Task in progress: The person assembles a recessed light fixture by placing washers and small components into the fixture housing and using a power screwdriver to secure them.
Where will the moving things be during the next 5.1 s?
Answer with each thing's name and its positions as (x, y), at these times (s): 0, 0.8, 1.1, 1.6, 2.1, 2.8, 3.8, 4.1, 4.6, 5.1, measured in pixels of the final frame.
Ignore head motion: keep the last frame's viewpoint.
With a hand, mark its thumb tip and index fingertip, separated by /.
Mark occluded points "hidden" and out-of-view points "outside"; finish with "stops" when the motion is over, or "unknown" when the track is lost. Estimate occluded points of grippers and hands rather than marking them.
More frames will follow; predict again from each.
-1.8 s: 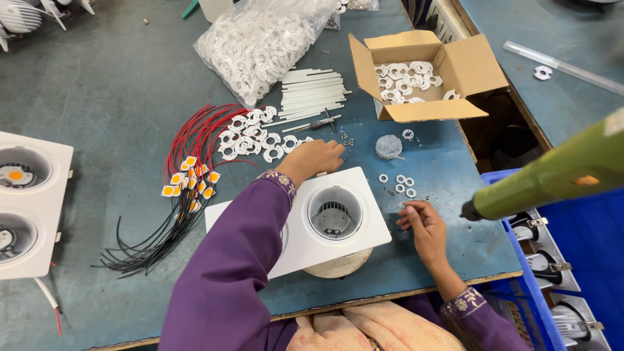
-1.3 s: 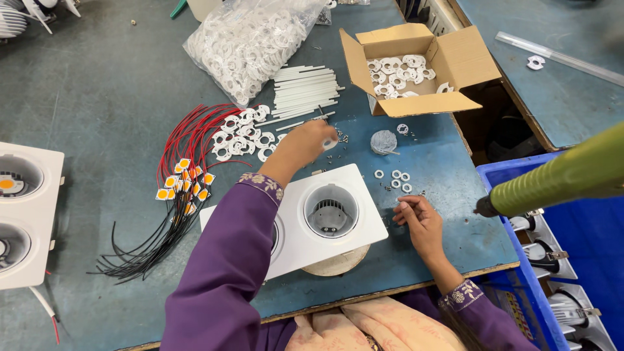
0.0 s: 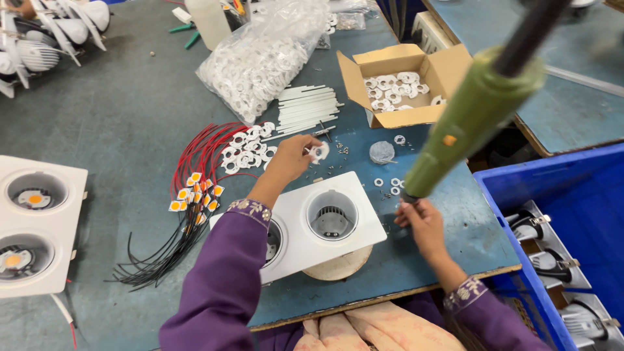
green electric screwdriver: (463, 122) (463, 122) (463, 122) (403, 136) (304, 168) (296, 161) (278, 169) (277, 161) (244, 177) (236, 177)
white plastic LED holder ring: (318, 151) (307, 153) stops
left hand: (314, 158)/(320, 143) (316, 188)/(311, 158) (217, 208)/(214, 187) (223, 264)/(222, 234) (237, 253)/(241, 246) (235, 249)/(245, 245) stops
right hand: (404, 202)/(400, 201) (410, 88)/(423, 66) (468, 79)/(454, 67) (413, 132)/(374, 102) (249, 196)/(244, 168) (248, 186)/(253, 168) (256, 192)/(241, 190) (258, 185)/(241, 182) (228, 194)/(217, 189) (224, 192)/(216, 189)

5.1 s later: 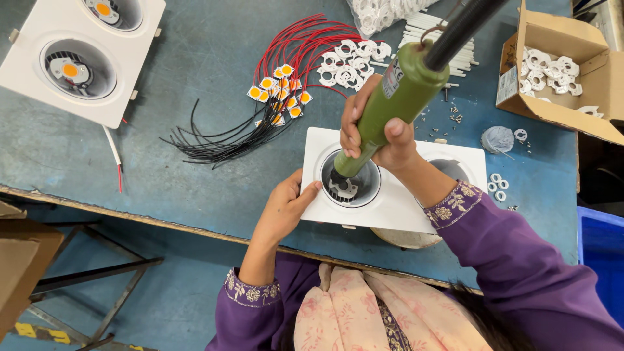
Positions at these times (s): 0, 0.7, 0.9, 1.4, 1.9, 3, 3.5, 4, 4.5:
green electric screwdriver: (388, 109) (413, 107) (527, 83) outside outside stops
white round LED holder plate: (343, 188) (343, 188) (343, 188) (339, 196) (342, 192) (368, 186) (382, 184) (451, 210) hidden
left hand: (320, 182)/(325, 177) (319, 181)/(324, 176) (320, 191)/(302, 158) (327, 194)/(338, 186) (329, 191)/(347, 182) (358, 193)/(370, 174) (378, 196)/(385, 174) (455, 231)/(477, 197) (362, 229)/(360, 195)
right hand: (396, 127)/(361, 113) (412, 128)/(373, 105) (514, 117)/(465, 68) outside outside outside (436, 226)/(427, 212) (464, 219)/(449, 200) (529, 237)/(522, 227)

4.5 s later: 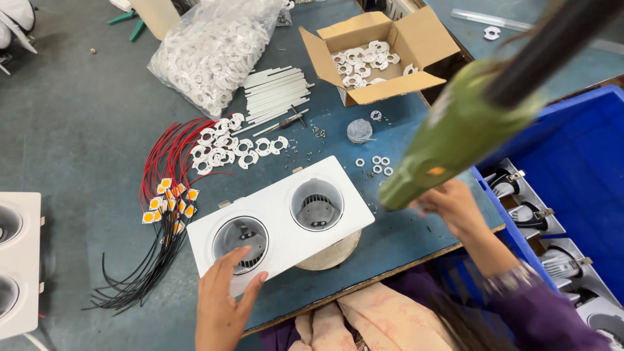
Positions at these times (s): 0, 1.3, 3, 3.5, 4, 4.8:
green electric screwdriver: (453, 137) (453, 137) (453, 137) (453, 137) (453, 137) (402, 159)
left hand: (265, 274)/(247, 248) (264, 276)/(252, 255) (268, 279)/(250, 254) (249, 276)/(229, 246) (242, 269)/(222, 246) (226, 246)/(211, 231)
right hand: (420, 187)/(415, 181) (352, 156)/(349, 154) (404, 56)/(407, 61) unknown

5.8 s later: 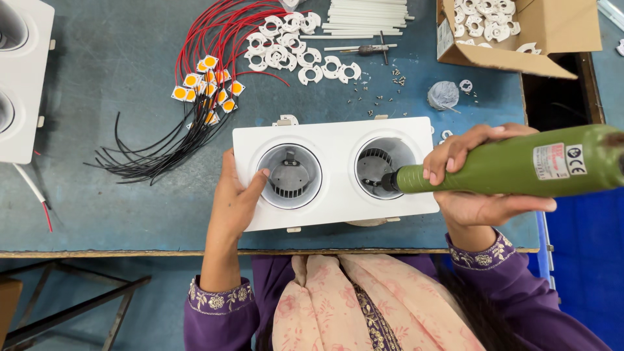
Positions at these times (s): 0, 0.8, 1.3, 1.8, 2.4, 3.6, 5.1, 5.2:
green electric screwdriver: (512, 164) (490, 183) (499, 198) (494, 195) (562, 183) (307, 119) (288, 112) (286, 115)
right hand: (561, 211)/(494, 133) (458, 180)/(468, 147) (460, 174)/(465, 144) (434, 170)/(449, 141) (432, 164)/(449, 132) (301, 105)/(310, 78) (282, 98)/(286, 76) (279, 102)/(281, 79)

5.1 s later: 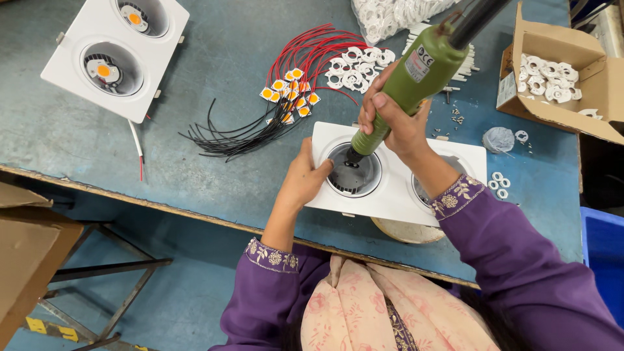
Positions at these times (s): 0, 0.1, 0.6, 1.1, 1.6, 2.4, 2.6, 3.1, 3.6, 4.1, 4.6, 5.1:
green electric screwdriver: (405, 90) (403, 91) (407, 88) (533, 35) outside outside outside outside outside outside stops
left hand: (330, 161)/(321, 143) (330, 162)/(320, 144) (329, 163)/(320, 144) (332, 166)/(317, 129) (351, 161)/(348, 164) (344, 167)/(343, 166) (345, 172)/(341, 169) (367, 173)/(363, 166) (420, 184)/(422, 184) (419, 204)/(416, 201) (414, 198)/(413, 198) (419, 196)/(418, 195)
right hand: (377, 97)/(383, 83) (375, 100)/(379, 84) (375, 97)/(382, 82) (479, 44)/(484, 19) (562, 120)/(573, 101) (567, 130)/(583, 110) (571, 129)/(588, 108) (581, 138)/(609, 116) (588, 190)/(604, 174) (461, 216)/(450, 200) stops

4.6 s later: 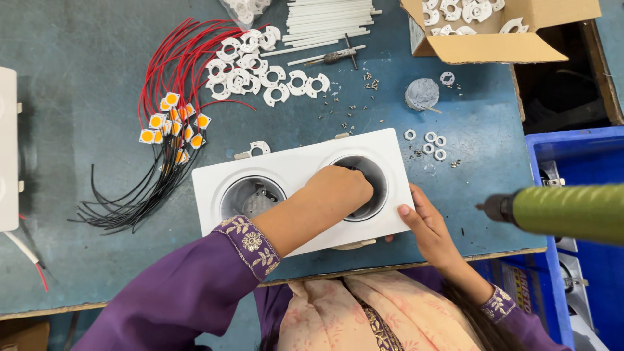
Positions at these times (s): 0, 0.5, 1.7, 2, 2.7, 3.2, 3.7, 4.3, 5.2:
white twin-socket light fixture housing: (304, 196) (307, 201) (309, 201) (314, 204) (305, 200) stops
green electric screwdriver: (570, 212) (570, 212) (570, 212) (570, 212) (570, 212) (545, 175) (476, 189) (468, 187) (548, 172)
left hand: (349, 200)/(349, 199) (354, 196)/(353, 194) (357, 194)/(356, 195) (356, 194)/(356, 194) (357, 187)/(356, 187) (352, 193)/(356, 194) (363, 183)/(363, 177) (358, 184)/(360, 183) (347, 192)/(347, 189)
right hand: (402, 207)/(390, 187) (403, 207)/(390, 189) (404, 202)/(388, 190) (408, 204)/(390, 190) (578, 172)/(600, 125) (500, 190)/(504, 129) (451, 214)/(442, 161) (442, 209)/(434, 159) (606, 150)/(586, 113)

